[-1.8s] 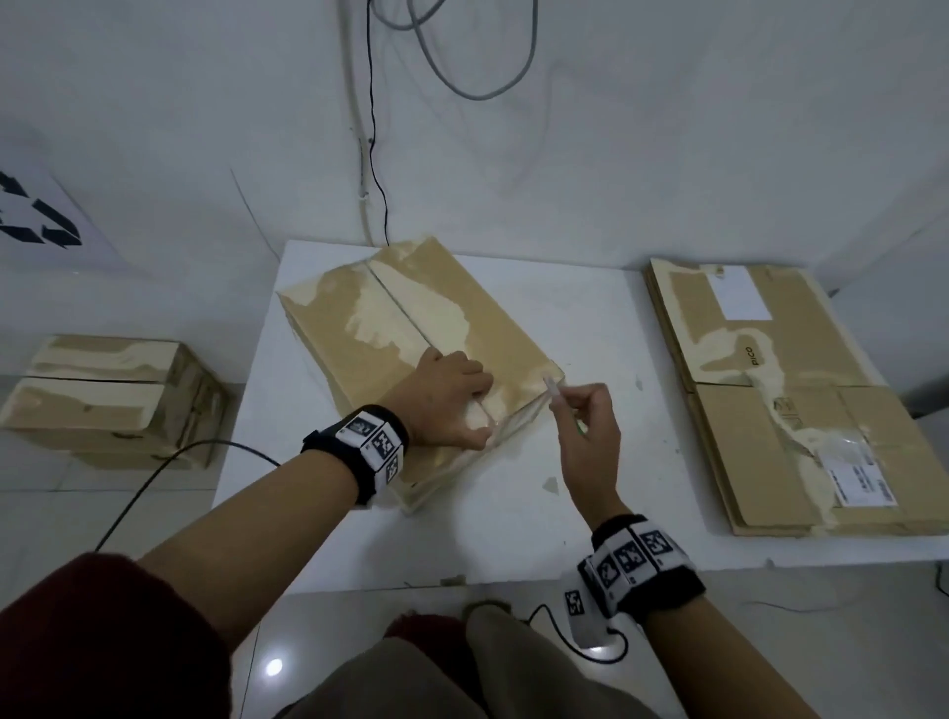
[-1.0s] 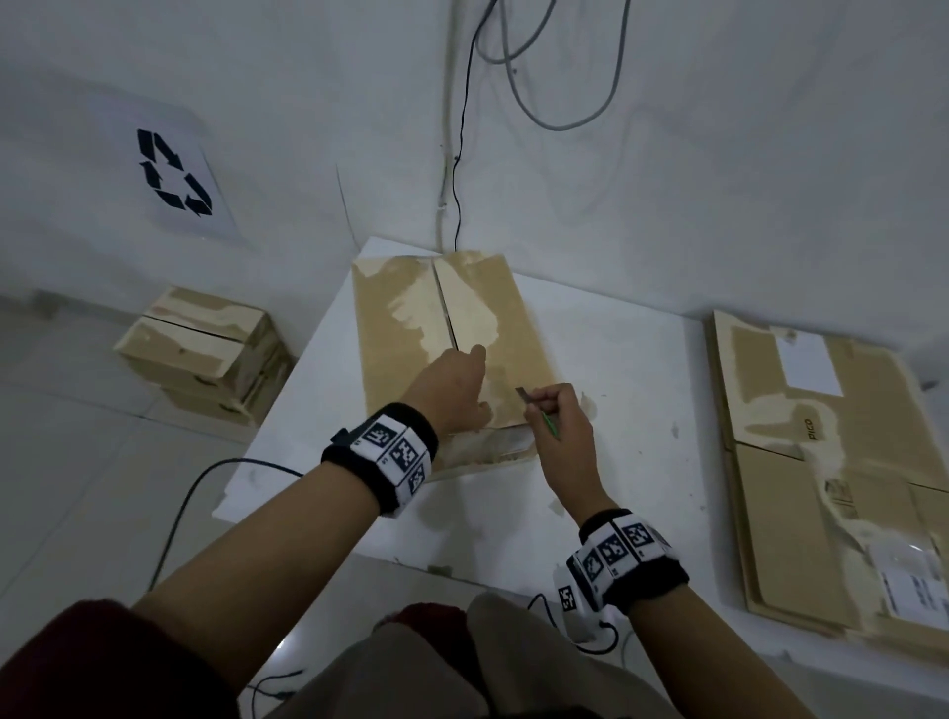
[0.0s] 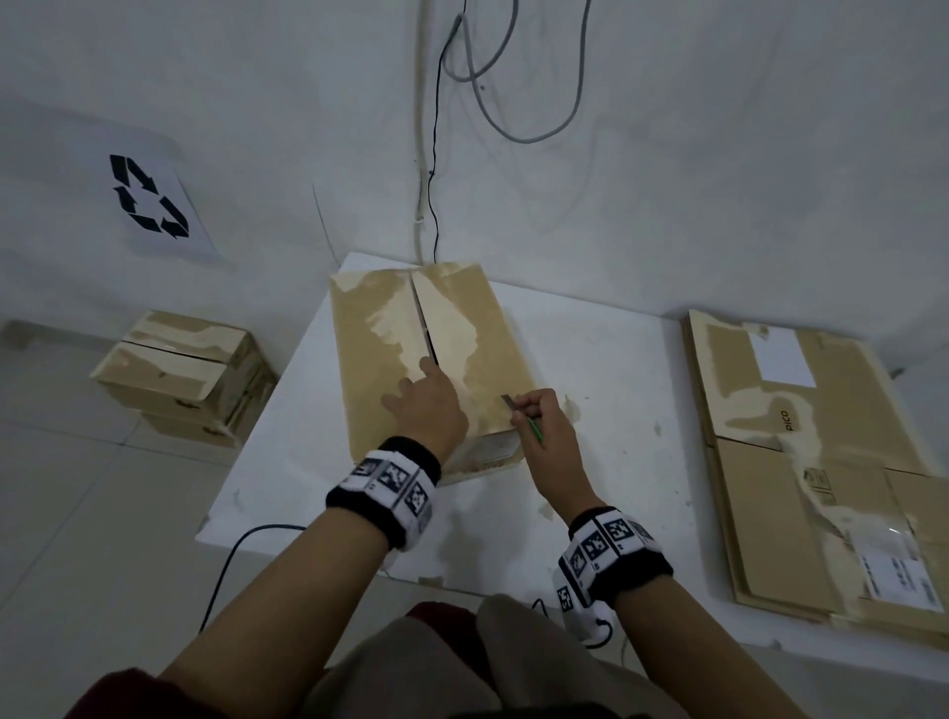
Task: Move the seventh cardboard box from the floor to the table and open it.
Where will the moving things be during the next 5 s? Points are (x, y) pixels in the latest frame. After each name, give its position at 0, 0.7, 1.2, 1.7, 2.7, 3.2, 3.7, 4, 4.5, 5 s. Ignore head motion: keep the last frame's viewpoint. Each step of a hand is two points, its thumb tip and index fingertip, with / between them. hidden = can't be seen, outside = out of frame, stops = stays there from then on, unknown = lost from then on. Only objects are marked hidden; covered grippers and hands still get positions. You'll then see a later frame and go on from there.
brown cardboard box: (430, 366) (432, 363) (429, 364) (429, 361) (444, 417) (450, 420) (449, 416) (454, 381) (445, 394) (447, 386)
green utility knife: (528, 422) (486, 468) (479, 468) (507, 449) (576, 424) (577, 408) (610, 433) (602, 434) (604, 415) (597, 371)
left hand: (441, 410)/(421, 359) (455, 375)/(458, 379) (449, 373)/(453, 379) (454, 380)/(454, 387) (504, 446)/(472, 404) (536, 476)/(509, 408) (539, 466)/(514, 397) (538, 430)/(512, 365) (497, 471)/(481, 436) (517, 424)/(499, 402)
right hand: (518, 411)/(518, 408) (471, 463)/(469, 459) (467, 458)/(465, 461) (498, 440)/(496, 444) (577, 422)/(574, 420) (563, 408)/(556, 415) (594, 439)/(586, 436) (603, 430)/(597, 433) (600, 393)/(601, 397) (584, 368)/(583, 370)

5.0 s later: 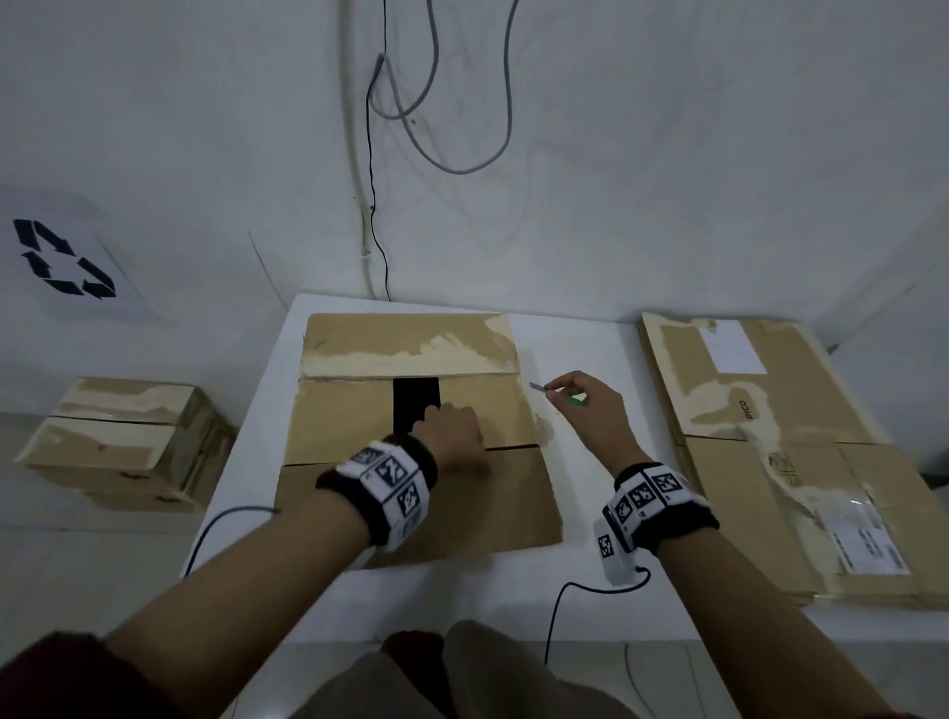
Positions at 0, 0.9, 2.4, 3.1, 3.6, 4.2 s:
brown cardboard box: (415, 430) (405, 429) (431, 406) (420, 401) (416, 410) (422, 411)
green utility knife: (564, 393) (548, 376) (598, 471) stops
left hand: (492, 460)/(471, 438) (478, 362)/(495, 371) (416, 340)/(374, 290) (315, 273)/(317, 267) (286, 392)/(268, 379) (317, 431)/(310, 389)
right hand: (551, 391)/(550, 393) (529, 375)/(529, 376) (473, 327)/(489, 292) (516, 292)/(517, 295) (541, 412)/(547, 400) (471, 505)/(498, 462)

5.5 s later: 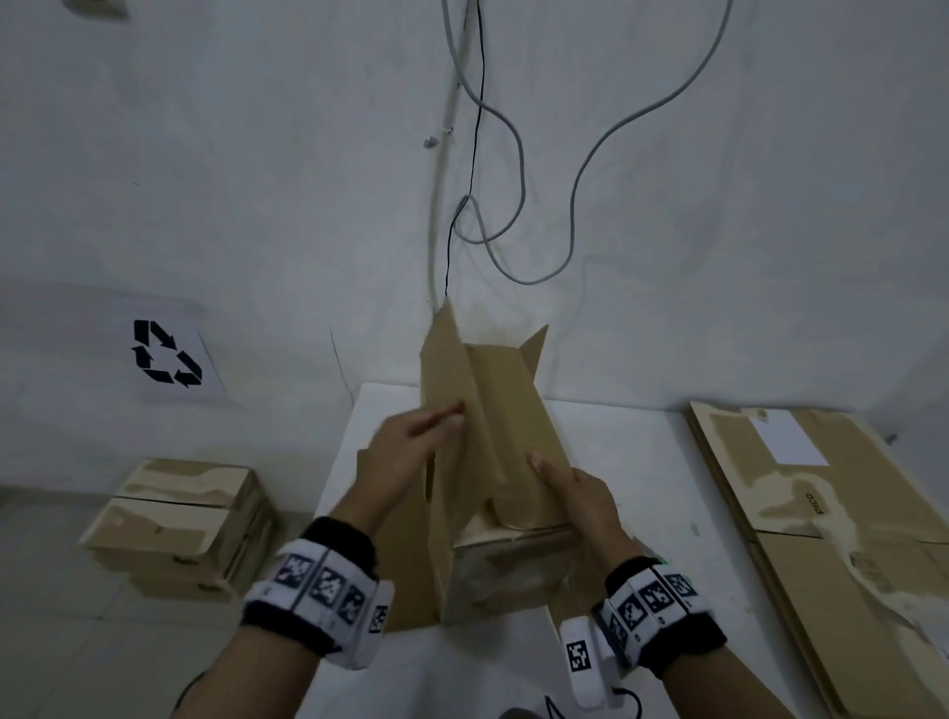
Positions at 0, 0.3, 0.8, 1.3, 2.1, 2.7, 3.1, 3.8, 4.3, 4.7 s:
brown cardboard box: (489, 482) (488, 474) (493, 483) (473, 471) (462, 465) (464, 549) (466, 547) (469, 554) (467, 550) (465, 538)
left hand: (459, 412)/(464, 401) (530, 474)/(439, 399) (478, 467)/(433, 442) (426, 471)/(414, 495) (496, 443)/(461, 443) (434, 552)/(409, 542) (386, 528)/(340, 534) (458, 662)/(443, 616) (455, 517)/(442, 492) (455, 507)/(444, 482)
right hand: (535, 451)/(547, 470) (557, 451)/(560, 471) (523, 472)/(545, 458) (508, 454)/(529, 442) (484, 415)/(502, 401) (484, 533)/(503, 501) (561, 550)/(597, 522) (512, 651)/(517, 606) (484, 512)/(496, 482) (483, 501)/(494, 471)

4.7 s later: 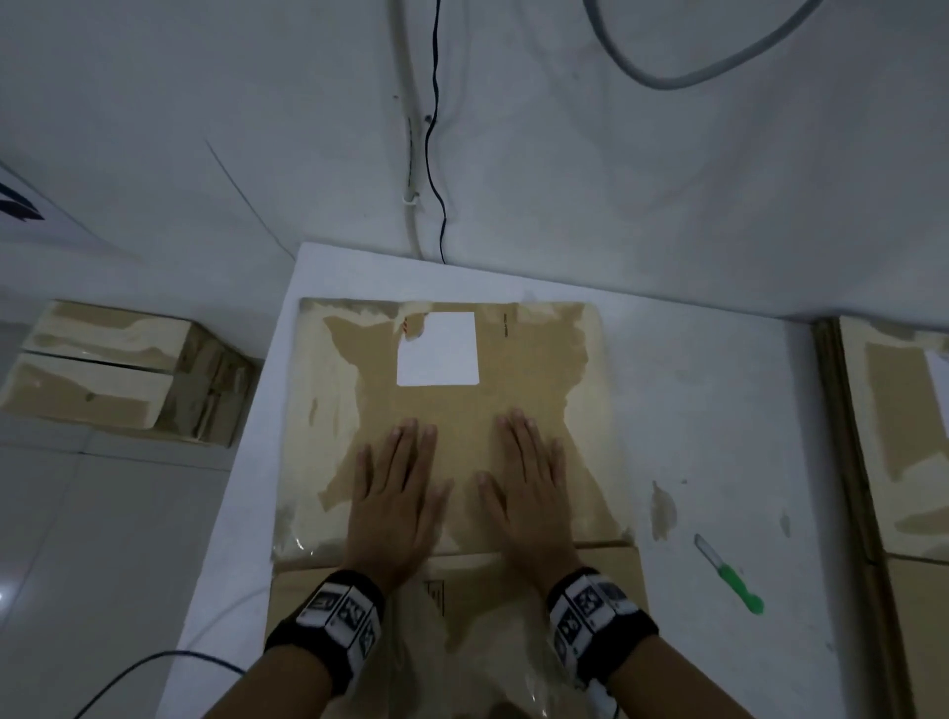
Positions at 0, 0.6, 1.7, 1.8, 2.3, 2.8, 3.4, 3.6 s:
brown cardboard box: (452, 534) (455, 516) (466, 575) (464, 593) (649, 629) outside outside outside
left hand: (441, 486)/(428, 436) (429, 366)/(411, 324) (312, 558)/(296, 548) (316, 579)/(307, 562) (466, 576)/(468, 545) (920, 531)/(894, 509) (926, 535)/(863, 502) (910, 533)/(852, 508)
right hand: (485, 473)/(505, 422) (488, 370)/(508, 327) (626, 539)/(634, 535) (633, 565)/(638, 544) (905, 640)/(894, 592) outside outside outside

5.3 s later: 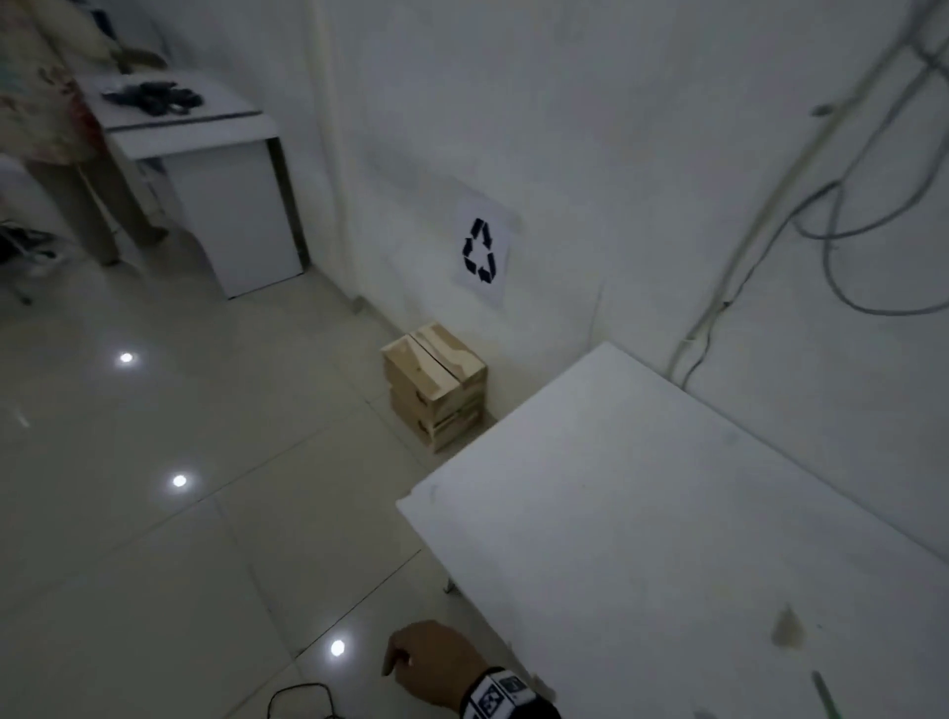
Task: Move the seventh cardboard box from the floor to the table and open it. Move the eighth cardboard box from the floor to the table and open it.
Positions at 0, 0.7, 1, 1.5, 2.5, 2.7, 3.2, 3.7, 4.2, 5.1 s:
brown cardboard box: (434, 368) (434, 368) (434, 368) (434, 368) (426, 365) (412, 356) (410, 296) (497, 280) (620, 326) (644, 459)

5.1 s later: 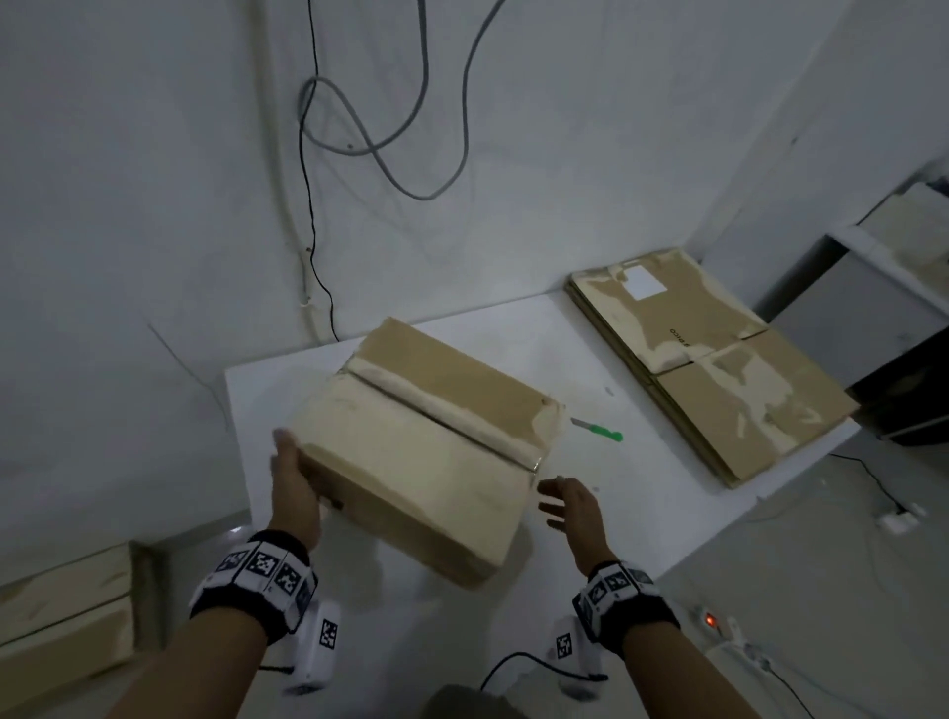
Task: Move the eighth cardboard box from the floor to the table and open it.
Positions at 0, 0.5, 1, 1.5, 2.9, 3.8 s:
green utility knife: (598, 430) (583, 426) (560, 360) (387, 372) (466, 428) (554, 468)
brown cardboard box: (427, 445) (463, 435) (476, 429) (447, 449) (478, 442) (490, 458)
left hand: (280, 427)/(293, 437) (347, 416)/(291, 403) (352, 412)/(313, 392) (353, 412)/(315, 391) (446, 444)/(416, 421) (534, 469)/(507, 456)
right hand: (559, 481)/(540, 488) (582, 444)/(579, 425) (552, 359)/(554, 359) (375, 374)/(372, 374) (464, 428)/(464, 436) (541, 469)/(539, 469)

